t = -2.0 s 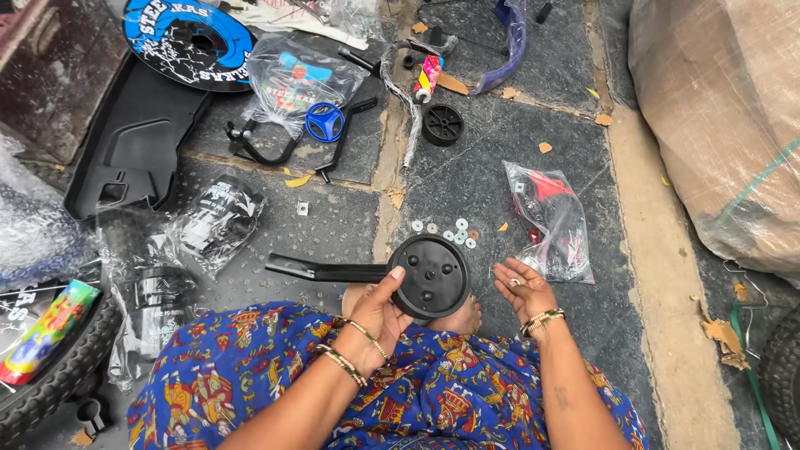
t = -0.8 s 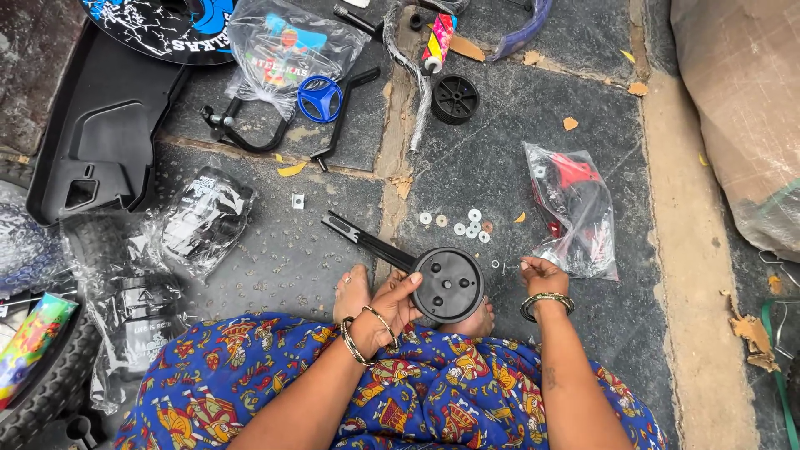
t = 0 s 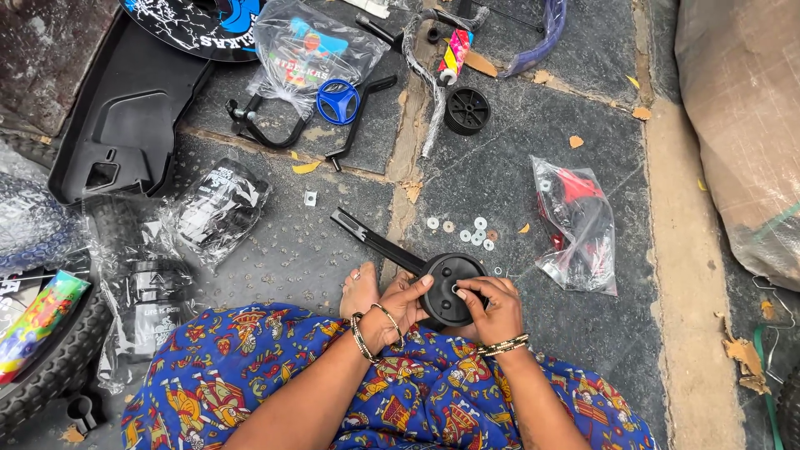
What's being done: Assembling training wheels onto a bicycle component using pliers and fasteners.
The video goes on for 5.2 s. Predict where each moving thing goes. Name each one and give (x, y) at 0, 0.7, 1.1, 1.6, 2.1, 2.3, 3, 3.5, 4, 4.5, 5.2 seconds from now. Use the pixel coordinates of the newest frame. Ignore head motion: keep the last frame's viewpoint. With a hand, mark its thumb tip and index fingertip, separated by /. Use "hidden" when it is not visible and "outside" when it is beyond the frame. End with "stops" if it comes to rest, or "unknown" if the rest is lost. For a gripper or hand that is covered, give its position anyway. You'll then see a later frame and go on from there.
black training wheel with metal bracket: (439, 280) (437, 281) (438, 280) (439, 281) (439, 282) (439, 281) (438, 279) (437, 278) (415, 252) (398, 240) (406, 238)
small silver washer: (456, 289) (453, 289) hidden hidden hidden hidden hidden (451, 288) (429, 255) (412, 241) (421, 238)
left hand: (429, 276)/(425, 276) (427, 275)/(425, 278) (430, 280)/(425, 274) (437, 289)/(424, 276) (432, 280)/(423, 275) (430, 280)/(422, 276) (427, 274)/(424, 275) (428, 275)/(424, 274) (396, 252)/(403, 259) (376, 244)/(386, 248) (391, 250)/(390, 245)
right hand: (461, 293)/(461, 284) (457, 301)/(459, 282) (455, 299)/(460, 283) (455, 302)/(463, 289) (466, 291)/(470, 287) (465, 297)/(460, 287) (457, 297)/(452, 277) (455, 297)/(457, 282) (569, 274)/(574, 271) (504, 289)/(510, 293) (460, 271)/(475, 250)

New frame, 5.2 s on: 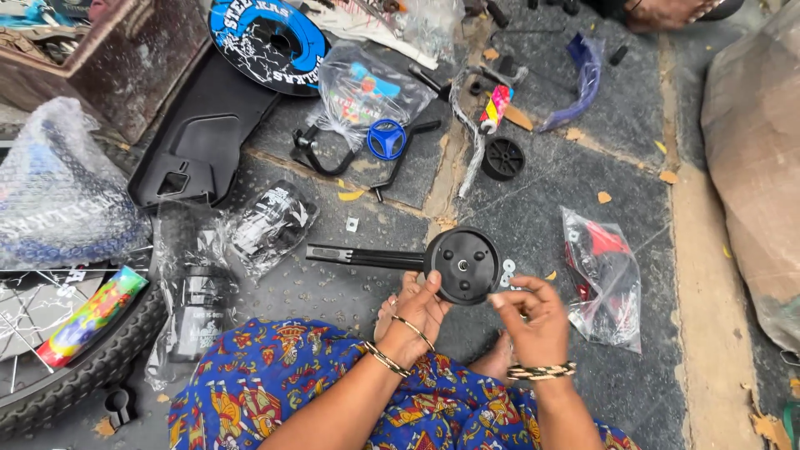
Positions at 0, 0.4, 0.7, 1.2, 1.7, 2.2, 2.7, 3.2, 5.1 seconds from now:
black training wheel with metal bracket: (448, 264) (450, 274) (452, 275) (452, 277) (460, 282) (462, 284) (462, 283) (453, 283) (364, 203)
small silver washer: (462, 265) (470, 276) (472, 277) (472, 279) (481, 289) (482, 292) (481, 287) (472, 285) hidden
left hand: (434, 274)/(431, 270) (445, 295)/(434, 274) (448, 297)/(437, 282) (448, 297)/(438, 285) (454, 305)/(445, 284) (455, 308)/(446, 277) (451, 301)/(444, 286) (445, 294)/(438, 285) (362, 196)/(357, 204)
right hand: (497, 301)/(513, 282) (483, 299)/(487, 289) (482, 303)/(487, 293) (480, 300)/(488, 289) (473, 302)/(499, 277) (478, 311)/(509, 274) (499, 316)/(502, 299) (462, 321)/(472, 295) (433, 349)/(428, 357)

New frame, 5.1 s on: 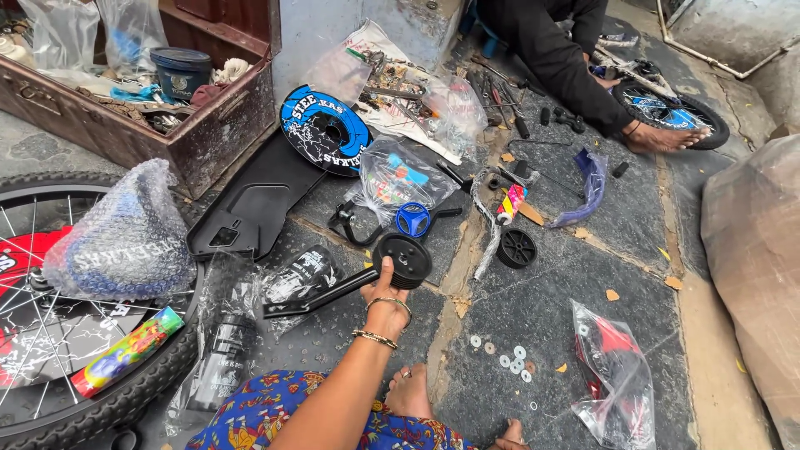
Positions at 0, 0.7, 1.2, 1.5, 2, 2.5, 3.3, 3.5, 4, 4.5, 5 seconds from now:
black training wheel with metal bracket: (389, 265) (359, 258) (358, 260) (359, 259) (364, 257) (361, 247) (366, 250) (373, 253) (467, 377) (472, 428) (464, 423)
small silver washer: hidden hidden hidden hidden hidden hidden hidden hidden (472, 392) (464, 439) hidden
thin metal cotter pin: hidden hidden hidden hidden hidden hidden hidden hidden (467, 393) (470, 440) (464, 435)
left hand: (389, 259)/(382, 266) (360, 254)/(348, 271) (360, 255)/(348, 272) (360, 255)/(347, 272) (363, 255)/(351, 268) (369, 251)/(346, 258) (371, 251)/(352, 263) (368, 251)/(359, 258) (464, 348)/(466, 348) (475, 398)/(472, 411) (461, 432)/(455, 402)
right hand: (441, 419)/(435, 428) (417, 361)/(410, 371) stops

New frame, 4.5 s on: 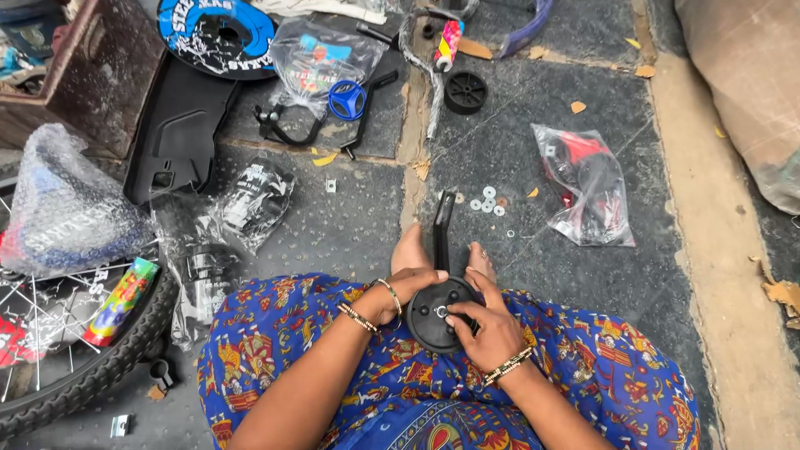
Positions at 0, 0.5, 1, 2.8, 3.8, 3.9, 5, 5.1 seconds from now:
black training wheel with metal bracket: (442, 300) (442, 297) (444, 291) (451, 275) (441, 276) (441, 277) (435, 278) (434, 279)
small silver washer: (441, 311) hidden hidden (448, 288) (441, 288) (441, 290) hidden hidden
thin metal cotter pin: (439, 311) (442, 308) (444, 303) (451, 290) (444, 291) (444, 292) (436, 295) (437, 296)
left hand: (442, 273)/(447, 285) (440, 306)/(434, 282) (435, 303)/(429, 278) (440, 286)/(439, 260) (436, 289)/(431, 263) (436, 291)/(433, 265) (428, 291)/(428, 265) (428, 292)/(429, 266)

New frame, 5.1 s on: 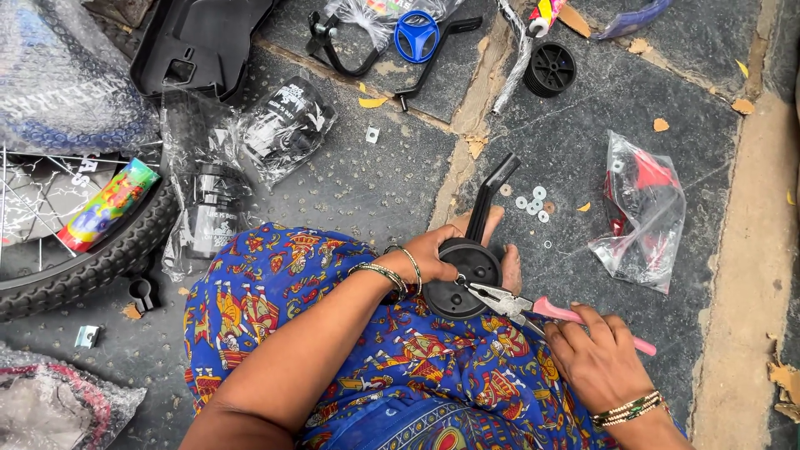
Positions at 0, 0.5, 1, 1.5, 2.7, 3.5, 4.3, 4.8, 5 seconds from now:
black training wheel with metal bracket: (466, 265) (466, 270) (465, 276) (468, 276) (489, 246) stops
pink-handled pliers: (535, 311) (535, 316) (529, 325) (533, 327) (519, 340) stops
left hand: (457, 277)/(464, 249) (458, 280)/(465, 252) (456, 287)/(464, 262) (459, 284)/(466, 259) (476, 272)/(464, 238) stops
right hand: (558, 353)/(548, 324) (554, 355)/(548, 327) (552, 360)/(543, 333) (549, 367)/(546, 340) (530, 382)/(517, 360) (535, 383)/(517, 365) stops

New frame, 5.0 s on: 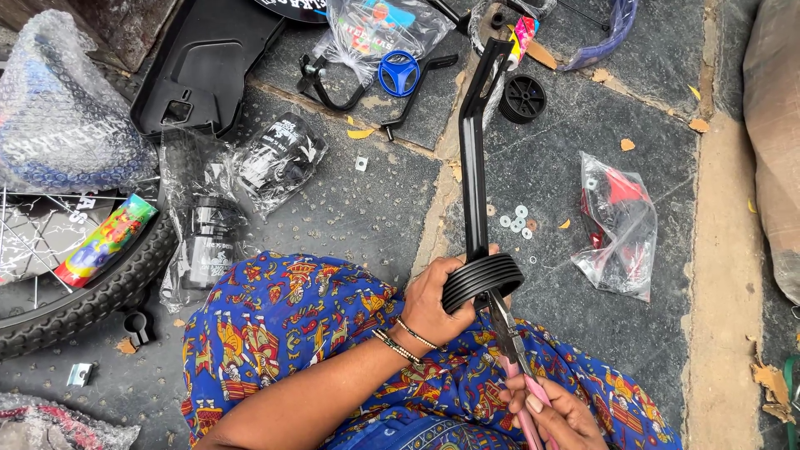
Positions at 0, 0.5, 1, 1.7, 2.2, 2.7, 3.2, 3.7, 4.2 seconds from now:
black training wheel with metal bracket: (480, 269) (481, 271) (484, 275) (481, 271) (481, 272) (483, 273) (484, 274) (487, 282) (486, 286)
pink-handled pliers: (515, 359) (509, 361) (502, 363) (509, 365) (508, 365) (507, 365) (509, 366) (513, 376) (510, 377)
left hand: (468, 296)/(461, 263) (468, 300)/(463, 269) (469, 297)/(467, 267) (469, 295)/(458, 261) (470, 295)/(458, 262) (471, 297)/(460, 265) (471, 299)/(460, 267) (470, 303)/(472, 271) (470, 307)/(474, 278)
right hand: (535, 400)/(514, 383) (525, 402)/(513, 384) (498, 398)/(499, 391) (526, 401)/(507, 393) (527, 400)/(508, 394) (526, 400)/(506, 396) (531, 396)/(510, 400) (539, 399)/(518, 406) (522, 408)/(509, 407)

